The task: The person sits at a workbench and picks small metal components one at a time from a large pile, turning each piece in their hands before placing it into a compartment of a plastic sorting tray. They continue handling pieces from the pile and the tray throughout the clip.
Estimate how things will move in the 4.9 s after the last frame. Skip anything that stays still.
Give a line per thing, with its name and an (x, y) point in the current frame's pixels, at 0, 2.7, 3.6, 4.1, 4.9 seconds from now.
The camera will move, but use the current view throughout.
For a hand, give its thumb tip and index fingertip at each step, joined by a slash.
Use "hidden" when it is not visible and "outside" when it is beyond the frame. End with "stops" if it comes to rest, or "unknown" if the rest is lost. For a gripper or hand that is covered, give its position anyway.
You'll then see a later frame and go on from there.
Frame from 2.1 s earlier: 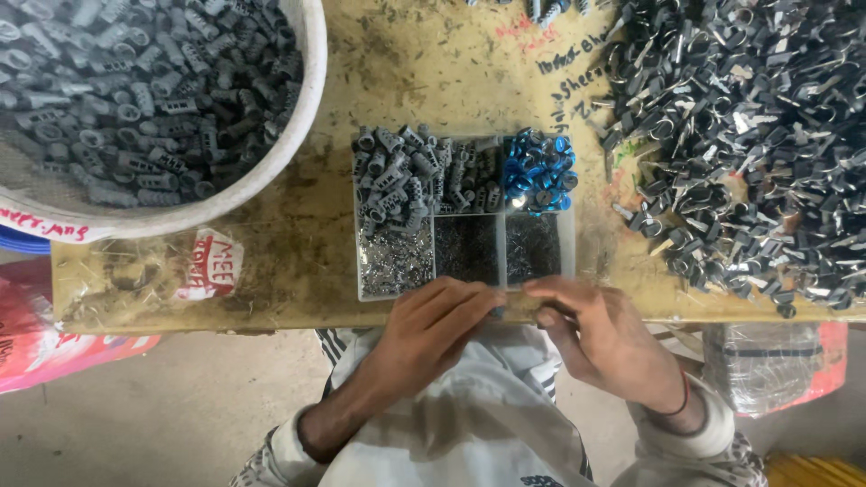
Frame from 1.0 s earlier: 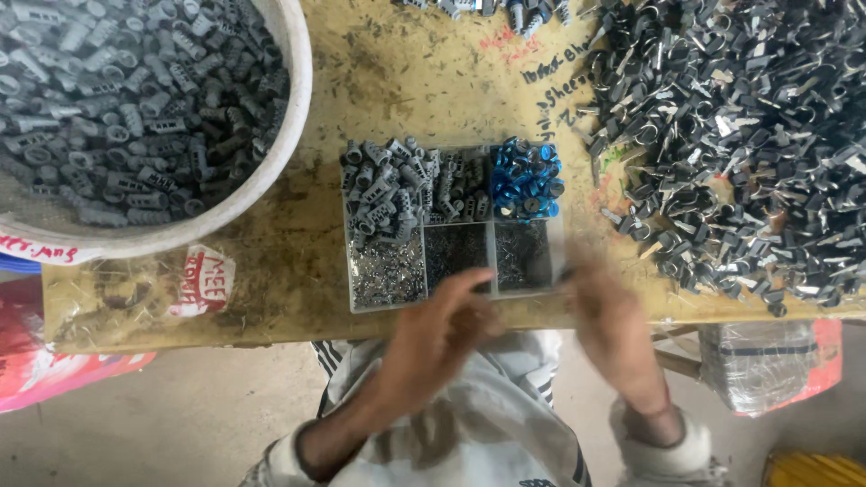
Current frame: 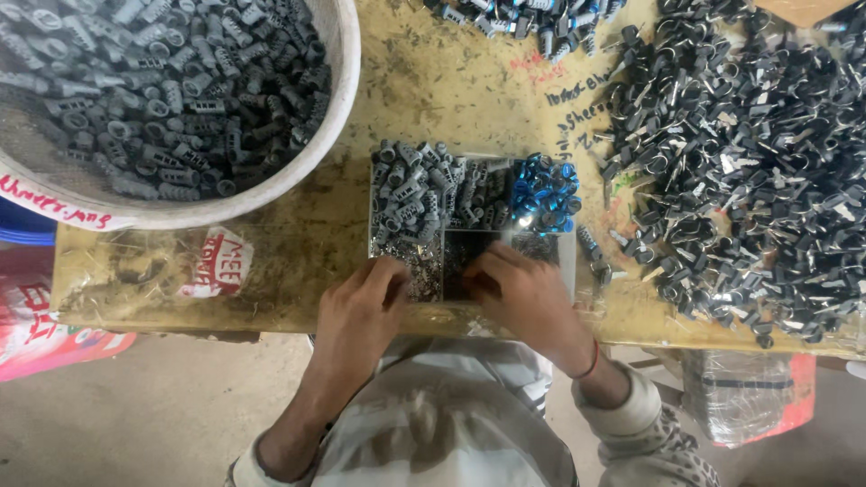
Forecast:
left hand: (404, 286)/(398, 280) (466, 302)/(469, 295) (472, 313)/(478, 306) stops
right hand: (480, 287)/(474, 272) (679, 486)/(665, 452) (504, 316)/(511, 302) (496, 323)/(502, 314) (495, 324)/(503, 310)

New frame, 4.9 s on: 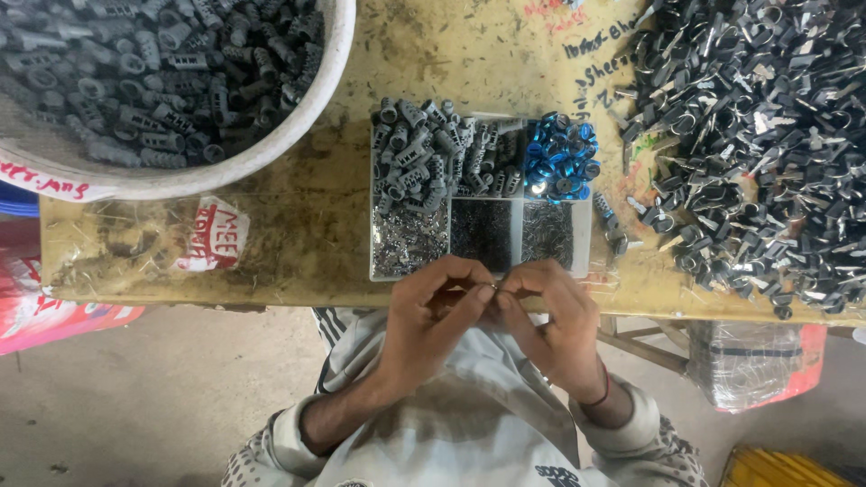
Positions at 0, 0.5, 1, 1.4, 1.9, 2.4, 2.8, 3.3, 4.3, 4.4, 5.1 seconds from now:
grey slotted lock barrel: hidden hidden hidden hidden (499, 184) (497, 283) (489, 287) (484, 286) (488, 279) (492, 272) (488, 287)
shiny blue lock cap: hidden hidden hidden hidden hidden hidden hidden hidden (556, 236) (532, 267) (514, 285)
tiny silver metal wafer: (495, 287) (492, 289) (484, 300) (482, 286) (485, 271) hidden hidden hidden hidden hidden hidden
left hand: (482, 291)/(487, 284) (483, 300)/(490, 293) (484, 311)/(491, 306) (474, 294)/(480, 291) (479, 276)/(485, 275) (488, 299)/(483, 300) (485, 305)/(478, 307) (476, 297)/(469, 299) (485, 289)/(486, 284) (483, 297)/(490, 285) (498, 310)/(510, 280)
right hand: (503, 295)/(511, 282) (503, 298)/(501, 290) (515, 304)/(495, 294) (523, 248)/(520, 234) (514, 195)/(512, 167) (523, 288)/(506, 267) (521, 296)/(501, 276) (516, 298)/(500, 280) (561, 254)/(565, 222) (541, 285)/(536, 251) (512, 307)/(511, 282)

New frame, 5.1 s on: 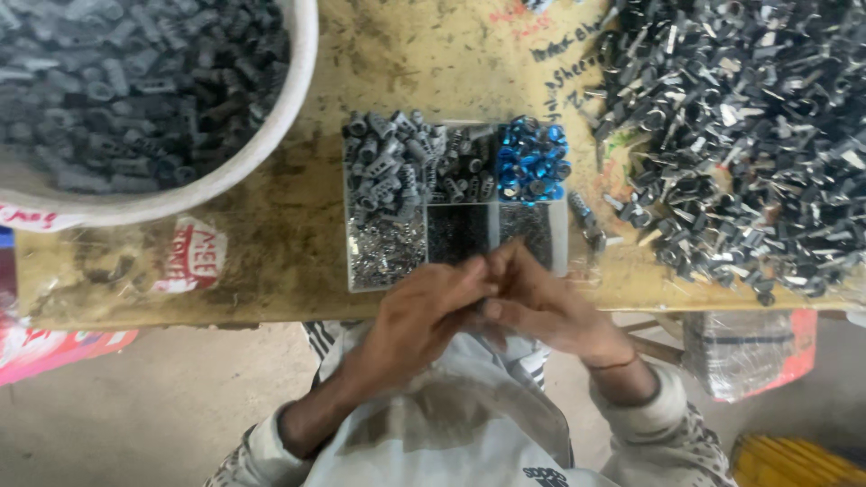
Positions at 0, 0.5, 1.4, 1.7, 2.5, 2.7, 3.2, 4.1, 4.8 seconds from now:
lock cylinder with black-headed key: (587, 223) (587, 223) (494, 312) hidden hidden hidden hidden hidden hidden
shiny blue lock cap: (498, 288) (483, 303) hidden hidden hidden hidden hidden hidden hidden
left hand: (484, 313)/(493, 283) (480, 310)/(482, 287) (469, 322)/(471, 298) (433, 302)/(439, 313) (406, 267)/(399, 263) (406, 268)/(396, 263) (402, 269)/(396, 263) (413, 267)/(414, 256) (406, 262)/(405, 248)
right hand: (499, 310)/(497, 284) (615, 261)/(619, 230) (475, 323)/(486, 270) (603, 211)/(688, 164) (475, 263)/(466, 242) (465, 254)/(472, 240) (465, 257)/(471, 245) (467, 256)/(468, 240) (498, 257)/(493, 252)

